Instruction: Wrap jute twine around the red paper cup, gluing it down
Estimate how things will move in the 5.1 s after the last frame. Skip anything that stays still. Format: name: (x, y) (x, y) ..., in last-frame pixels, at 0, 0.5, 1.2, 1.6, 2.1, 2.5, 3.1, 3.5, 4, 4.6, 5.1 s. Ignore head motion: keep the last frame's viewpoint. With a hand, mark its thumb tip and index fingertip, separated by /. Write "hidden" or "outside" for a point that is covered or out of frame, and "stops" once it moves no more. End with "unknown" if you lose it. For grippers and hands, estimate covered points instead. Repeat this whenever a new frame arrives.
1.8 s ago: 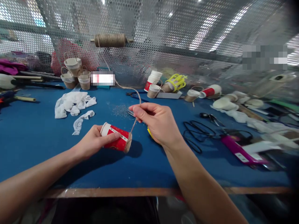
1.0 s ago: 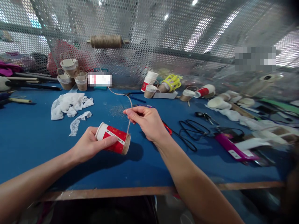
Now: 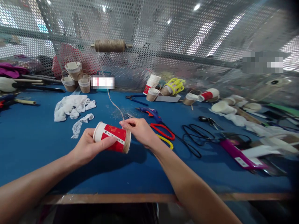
red paper cup: (113, 138) (107, 129) (107, 128) (107, 127) (113, 127) (107, 130) (110, 135) (110, 135) (107, 130) (108, 131) (108, 132)
jute twine strand: (120, 111) (105, 111) (105, 110) (104, 110) (107, 109) (105, 108) (96, 110) (98, 107) (96, 104) stops
left hand: (116, 138)/(114, 141) (111, 122)/(113, 123) (112, 124)/(114, 124) (112, 124)/(114, 124) (115, 134)/(119, 133) (110, 122)/(112, 126) (114, 129)/(113, 134) (115, 130)/(114, 134) (111, 123)/(111, 126) (112, 125)/(113, 128) (112, 124)/(112, 129)
right hand: (121, 122)/(120, 126) (117, 124)/(119, 130) (118, 130)/(119, 129) (118, 129)/(119, 128) (125, 117)/(127, 124) (119, 124)/(122, 130) (120, 124)/(107, 126) (123, 120)/(118, 122) (155, 92)/(151, 98) (154, 116)/(155, 114) (144, 119)/(144, 123)

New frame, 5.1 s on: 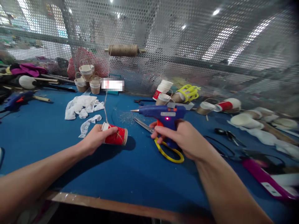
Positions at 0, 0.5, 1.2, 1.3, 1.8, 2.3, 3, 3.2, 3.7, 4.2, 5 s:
blue hot glue gun: (164, 117) (154, 139) (152, 145) (152, 145) (153, 143) (155, 140) (158, 139) (158, 140) (160, 140) (160, 139) (158, 145)
left hand: (120, 127)/(119, 132) (118, 127)/(118, 133) (119, 127)/(119, 133) (119, 127)/(120, 133) (121, 128)/(120, 135) (121, 131)/(122, 136) (121, 133)/(121, 139) (121, 132)/(122, 136) (120, 133)/(120, 138) (120, 132)/(120, 138) (119, 127)/(120, 132)
right hand: (153, 126)/(153, 129) (145, 145)/(149, 147) (146, 149)/(146, 151) (147, 150)/(147, 152) (147, 148)/(147, 149) (148, 145)/(148, 145) (150, 144)/(148, 145) (149, 146)/(150, 149) (151, 145)/(150, 147) (151, 145)/(151, 147) (148, 148)/(149, 148)

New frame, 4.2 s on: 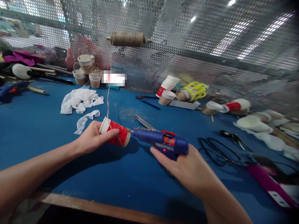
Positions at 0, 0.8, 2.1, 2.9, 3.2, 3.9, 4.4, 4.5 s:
red paper cup: (115, 133) (114, 130) (115, 132) (115, 134) (116, 135) (118, 138) (118, 142) (119, 142)
blue hot glue gun: (164, 142) (161, 148) (165, 143) (170, 112) (165, 113) (167, 121) stops
jute twine strand: (108, 102) (105, 101) (108, 101) (107, 100) (107, 100) (132, 100) (142, 107) (137, 109)
left hand: (119, 131)/(119, 137) (118, 125)/(119, 130) (118, 134)/(117, 141) (119, 134)/(112, 143) (121, 136)/(116, 142) (124, 136)/(116, 143) (124, 140)/(121, 142) (123, 139)/(122, 142)
right hand: (152, 147)/(153, 149) (149, 150)/(149, 150) (152, 147)/(153, 151) (164, 113)/(168, 121) (162, 112)/(168, 123) (124, 115)/(122, 120) (135, 127)/(134, 127) (134, 131)/(134, 132)

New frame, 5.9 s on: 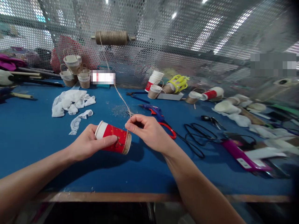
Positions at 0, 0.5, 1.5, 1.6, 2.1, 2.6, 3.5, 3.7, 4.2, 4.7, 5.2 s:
red paper cup: (114, 138) (113, 138) (108, 129) (108, 129) (108, 129) (108, 129) (107, 128) (109, 126) (109, 127) (112, 133) (113, 137)
jute twine strand: (124, 102) (122, 102) (106, 104) (106, 103) (106, 103) (106, 103) (105, 102) (106, 100) (109, 98) (111, 101) (110, 103)
left hand: (119, 140)/(118, 142) (118, 139)/(116, 140) (113, 124)/(115, 126) (113, 124)/(115, 126) (113, 123)/(116, 125) (114, 124)/(116, 126) (112, 122)/(114, 124) (113, 125)/(115, 127) (113, 122)/(114, 125) (118, 128)/(118, 134) (119, 133)/(111, 142)
right hand: (125, 123)/(127, 129) (124, 124)/(125, 127) (123, 134)/(125, 132) (123, 134)/(125, 132) (123, 133)/(125, 131) (123, 133)/(126, 132) (121, 132)/(125, 130) (125, 121)/(127, 124) (126, 120)/(127, 124) (116, 128)/(112, 127) (115, 106)/(114, 111)

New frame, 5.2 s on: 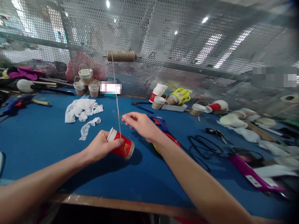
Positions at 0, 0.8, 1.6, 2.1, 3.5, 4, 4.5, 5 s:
red paper cup: (121, 144) (124, 156) (121, 148) (120, 142) (115, 136) stops
blue hot glue gun: (159, 121) (159, 121) (159, 121) (158, 120) (155, 148) (154, 150) (154, 151) (156, 153)
jute twine strand: (118, 113) (120, 99) (112, 111) (113, 112) (111, 114) stops
left hand: (126, 141)/(118, 150) (129, 149)/(126, 158) (127, 142)/(122, 150) (124, 140)/(120, 147) (118, 129)/(117, 135) (118, 130)/(117, 135) (118, 130)/(117, 136) (119, 132)/(118, 138)
right hand: (122, 116)/(121, 120) (122, 113)/(117, 116) (146, 115)/(139, 115) (158, 123)/(159, 121) (147, 152)/(147, 152) (146, 153)/(149, 155) (147, 154)/(148, 156) (148, 154)/(150, 157)

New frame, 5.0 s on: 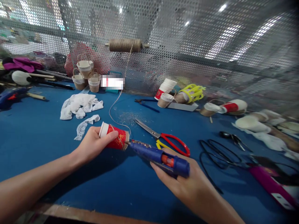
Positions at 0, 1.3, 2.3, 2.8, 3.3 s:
blue hot glue gun: (161, 159) (170, 158) (169, 161) (174, 155) (172, 154)
left hand: (118, 132)/(117, 139) (119, 139)/(112, 151) (118, 136)/(115, 146) (119, 140)/(109, 152) (120, 140)/(111, 153)
right hand: (152, 161)/(154, 165) (161, 158)/(159, 163) (159, 162)/(157, 168) (164, 160)/(158, 163) (162, 156)/(160, 162)

